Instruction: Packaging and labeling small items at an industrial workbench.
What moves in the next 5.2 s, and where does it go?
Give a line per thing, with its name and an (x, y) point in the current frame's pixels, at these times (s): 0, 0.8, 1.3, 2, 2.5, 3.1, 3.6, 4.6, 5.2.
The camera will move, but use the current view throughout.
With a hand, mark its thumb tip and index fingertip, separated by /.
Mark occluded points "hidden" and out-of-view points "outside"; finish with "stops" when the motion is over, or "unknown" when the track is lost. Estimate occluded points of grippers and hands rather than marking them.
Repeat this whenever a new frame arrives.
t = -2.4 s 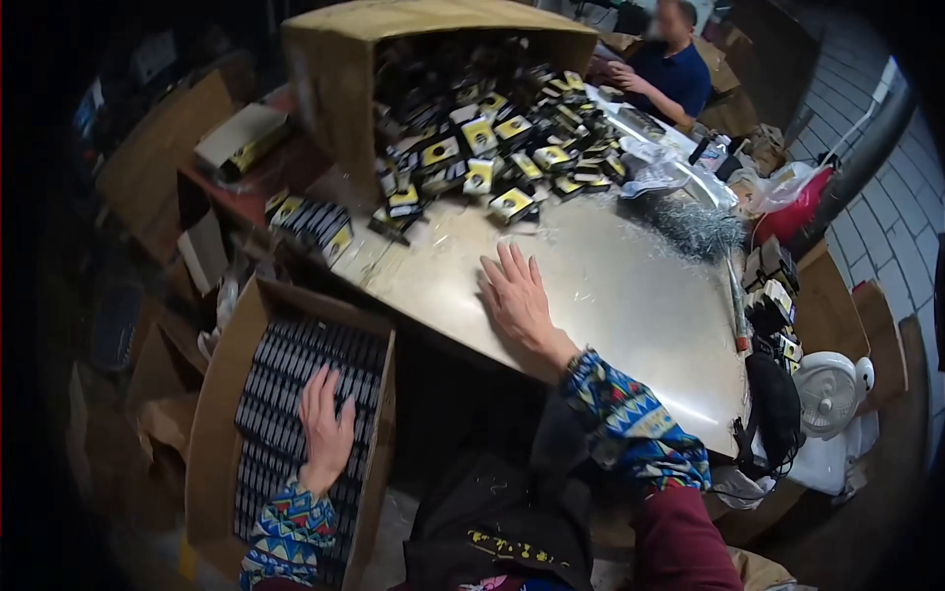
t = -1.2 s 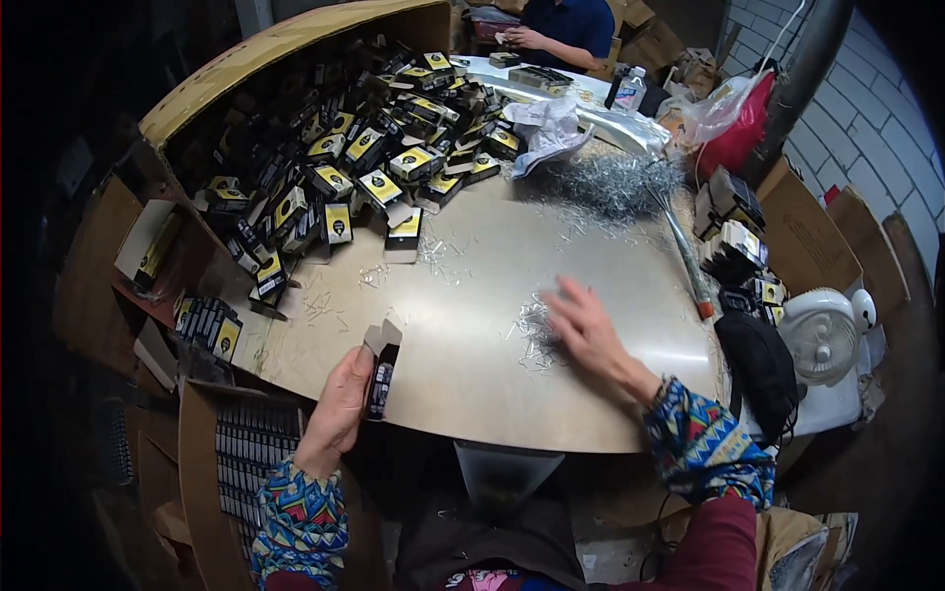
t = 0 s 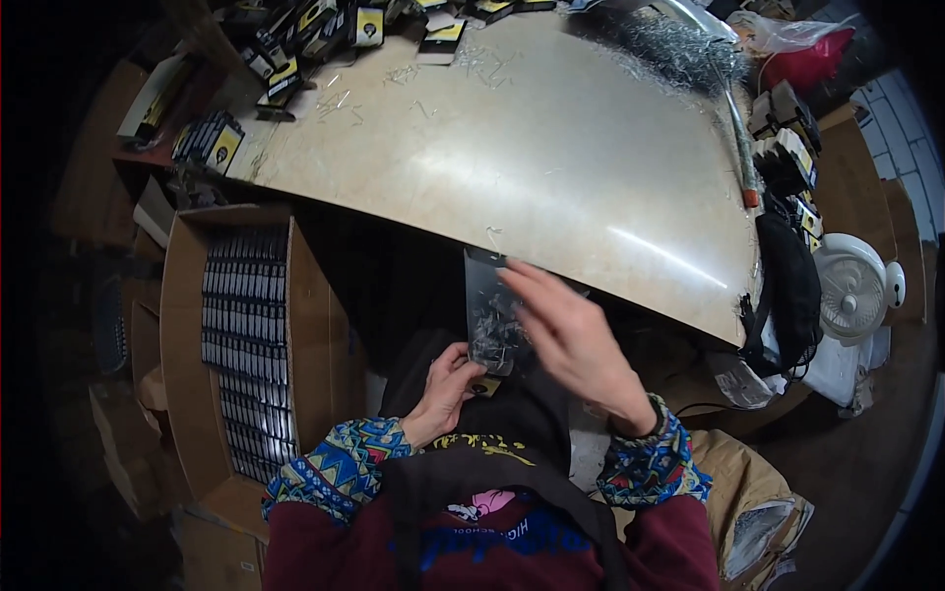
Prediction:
small black and yellow box: (483, 384) (476, 353) (485, 347) (484, 322) (470, 315) (239, 132) stops
small black and yellow box: (440, 38) (440, 38) (440, 38) (440, 38) (440, 38) (440, 38) (490, 41) (422, 53) (422, 53)
small black and yellow box: hidden hidden hidden hidden hidden hidden hidden (528, 50) (468, 132)
small black and yellow box: hidden hidden hidden hidden hidden hidden hidden (551, 42) (532, 47)
left hand: (482, 366)/(479, 350) (491, 371)/(471, 323) (495, 368)/(472, 290) (501, 331)/(475, 285) (488, 329)/(466, 294) (329, 127)/(322, 82) (459, 51)/(493, 36) (535, 71)/(524, 38) (487, 112)/(475, 111)
right hand: (528, 309)/(506, 271) (495, 373)/(495, 351) (500, 342)/(507, 335) (498, 331)/(497, 310) (487, 325)/(485, 308) (436, 163)/(431, 130) (532, 37)/(543, 29) (558, 137)/(565, 109) (573, 140)/(574, 115)

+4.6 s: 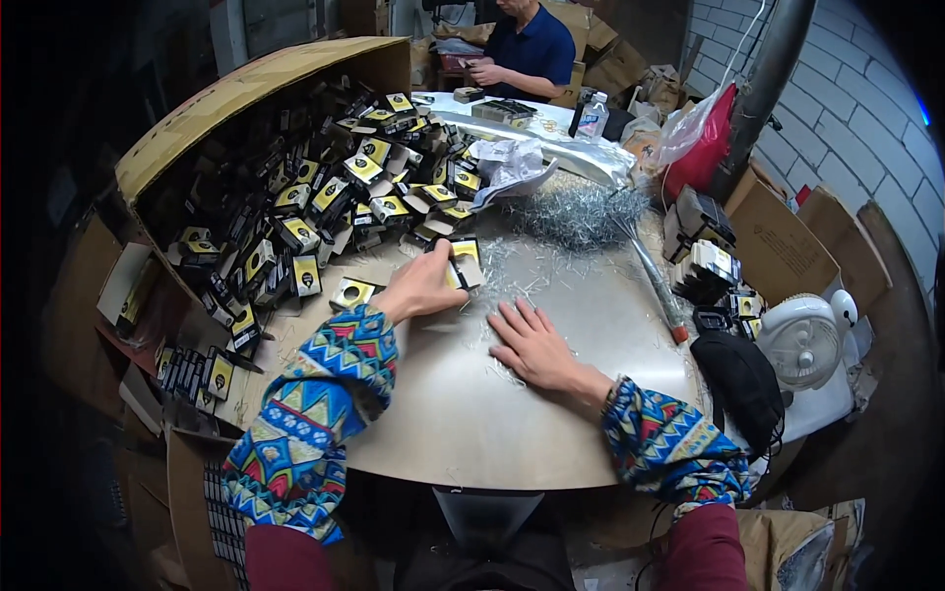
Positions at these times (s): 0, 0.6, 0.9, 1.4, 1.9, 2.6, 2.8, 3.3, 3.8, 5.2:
small black and yellow box: (449, 270) (414, 374) (413, 428) (424, 540) (481, 556) (482, 557) (482, 553) (470, 552) (470, 542) (464, 513)
small black and yellow box: (467, 262) (450, 273) stops
bunch of metal paper clips: (509, 337) (515, 339) (526, 351) (498, 417) (483, 406) (484, 536) (482, 537) hidden hidden hidden
left hand: (459, 293)/(444, 257) (425, 357)/(416, 348) (390, 402)/(410, 399) (413, 527)/(419, 515) (476, 540)/(477, 534) (495, 558)/(473, 539) (500, 556)/(468, 531) (483, 559)/(456, 533) (491, 553)/(456, 510) (485, 523)/(444, 485)
right hand: (493, 350)/(494, 317) (507, 348)/(504, 321) (514, 370)/(516, 342) (514, 401)/(503, 384) (469, 428)/(467, 387) (498, 425)/(499, 392) (525, 453)/(514, 439) (496, 576)/(470, 559) (492, 530)/(482, 519) (484, 517)/(472, 498)

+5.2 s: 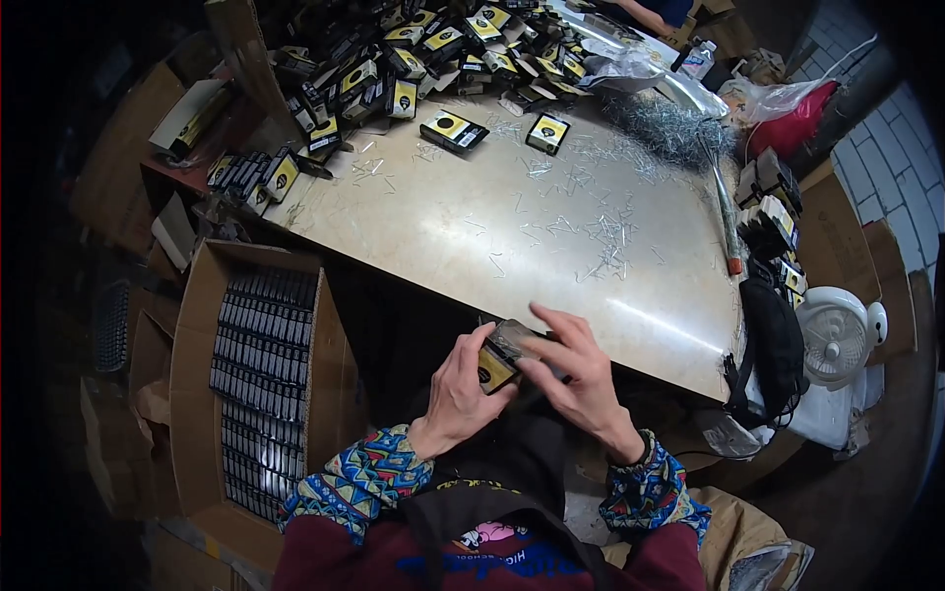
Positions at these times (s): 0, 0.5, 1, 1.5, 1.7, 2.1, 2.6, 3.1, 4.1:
small black and yellow box: (499, 359) (509, 368) (502, 355) (504, 361) (503, 364) (506, 355) (392, 212) (352, 204) (283, 193)
small black and yellow box: (322, 134) (322, 134) (322, 134) (322, 134) (322, 134) (322, 134) (322, 134) (315, 138) (402, 325)
bunch of metal paper clips: (605, 239) (605, 239) (605, 239) (605, 239) (605, 239) (605, 239) (605, 239) (605, 239) (568, 244)
left hand: (511, 382)/(489, 321) (505, 392)/(511, 328) (510, 384)/(488, 311) (514, 374)/(495, 331) (509, 377)/(494, 336) (518, 370)/(502, 327) (389, 227)/(385, 202) (333, 183)/(333, 178) (390, 300)/(406, 286)
right hand: (520, 366)/(515, 339) (536, 363)/(526, 350) (539, 356)/(536, 325) (515, 368)/(513, 348) (517, 366)/(517, 346) (520, 362)/(518, 344) (581, 293)/(580, 267) (563, 239)/(571, 206) (565, 234)/(558, 214)

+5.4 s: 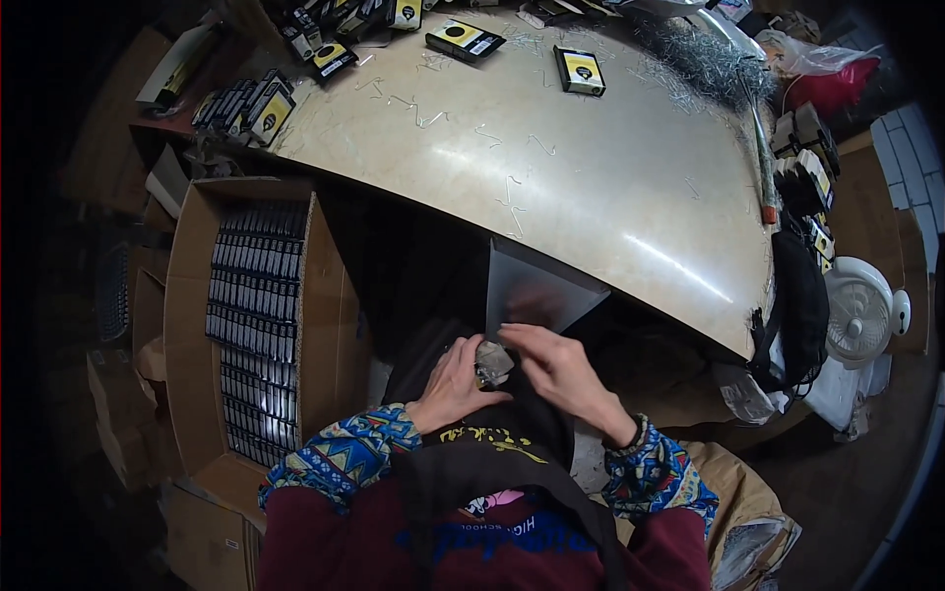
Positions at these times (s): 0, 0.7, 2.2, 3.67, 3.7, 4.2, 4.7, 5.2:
small black and yellow box: (493, 365) (497, 344) (505, 294) (520, 311) (523, 309) (519, 297) (506, 296) (497, 290)
left hand: (502, 391)/(481, 335) (510, 365)/(508, 295) (519, 330)/(490, 262) (528, 348)/(531, 262) (529, 348)/(533, 262) (528, 322)/(518, 251) (517, 308)/(501, 255) (497, 297)/(485, 259)
right hand: (526, 356)/(506, 331) (515, 341)/(514, 331) (550, 271)/(556, 240) (527, 298)/(533, 265) (528, 291)/(533, 258) (520, 308)/(524, 274) (521, 293)/(531, 266) (512, 292)/(514, 273)

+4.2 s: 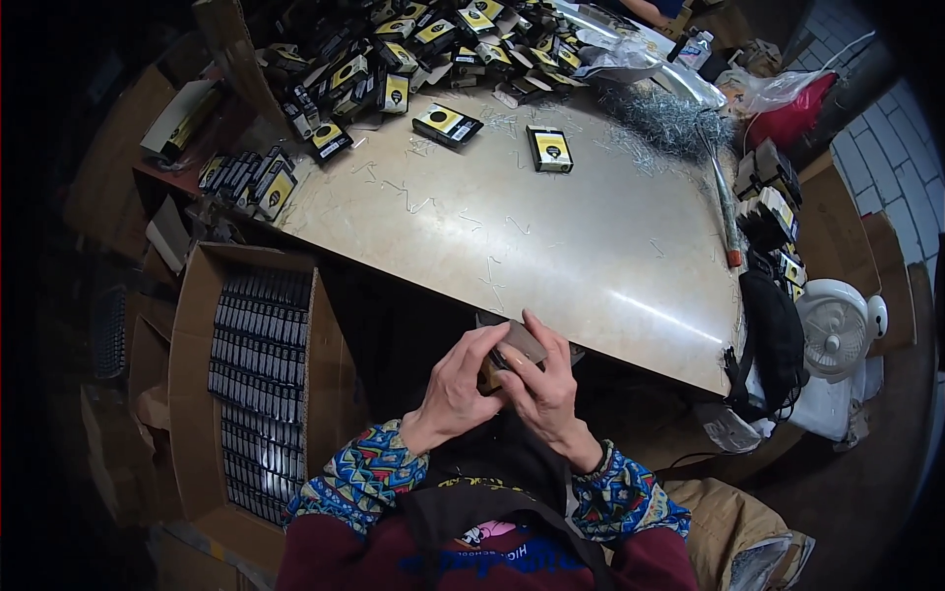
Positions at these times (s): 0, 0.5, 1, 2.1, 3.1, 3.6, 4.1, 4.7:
small black and yellow box: (446, 126) (446, 126) (446, 126) (446, 126) (446, 126) (424, 116) stops
small black and yellow box: (549, 149) (549, 149) (549, 149) (549, 149) (552, 154) (481, 157) (462, 254) (475, 421)
small black and yellow box: (503, 362) (493, 361) (484, 356) (576, 278) (292, 182) stops
small black and yellow box: hidden hidden hidden hidden hidden (529, 105) (522, 158) (503, 206)
left hand: (513, 383)/(501, 322) (503, 371)/(486, 326) (485, 363)/(473, 330) (502, 351)/(494, 316) (567, 158)/(541, 133) (467, 179)/(469, 128) (475, 292)/(467, 238) (476, 412)/(477, 400)
right hand: (506, 371)/(507, 342) (505, 359)/(513, 335) (498, 358)/(499, 341) (592, 295)/(586, 273) (565, 129)/(578, 111) (505, 170)/(497, 144) (556, 184)/(554, 160) (527, 249)/(533, 216)

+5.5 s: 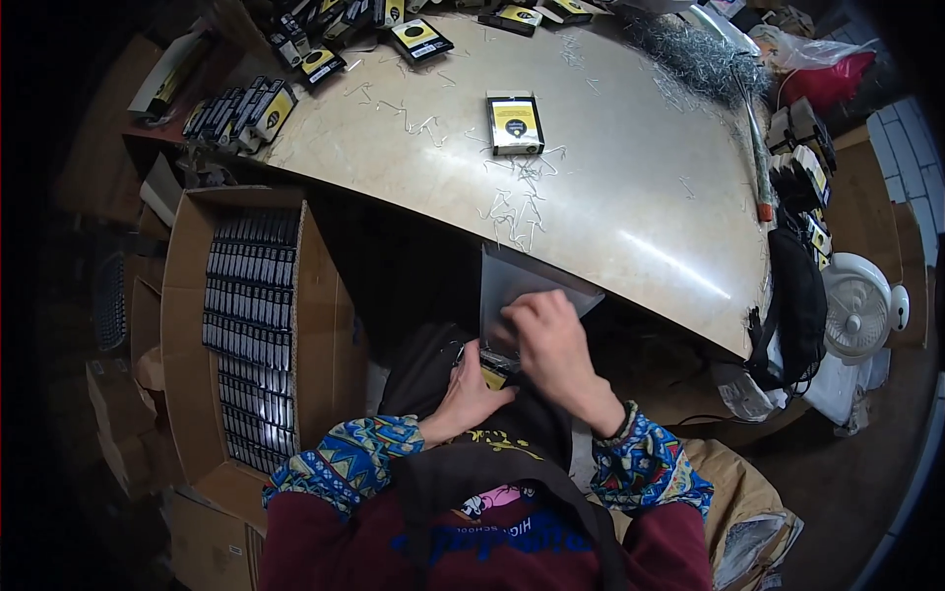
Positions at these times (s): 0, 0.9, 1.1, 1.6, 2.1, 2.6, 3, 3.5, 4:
small black and yellow box: (493, 374) (484, 328) (484, 325) (486, 310) (487, 308) (491, 304) (496, 305) (477, 297) (356, 150)
left hand: (510, 387)/(484, 343) (502, 348)/(476, 286) (501, 343)/(477, 276) (512, 334)/(481, 287) (506, 336)/(477, 278) (505, 326)/(478, 259) (507, 322)/(488, 269) (489, 303)/(471, 274) (379, 180)/(347, 117)
right hand: (522, 331)/(512, 312) (512, 309)/(517, 303) (507, 313)/(511, 295) (526, 326)/(532, 293) (515, 325)/(521, 284) (533, 305)/(539, 284) (512, 311)/(512, 291) (495, 305)/(493, 290) (554, 238)/(558, 206)

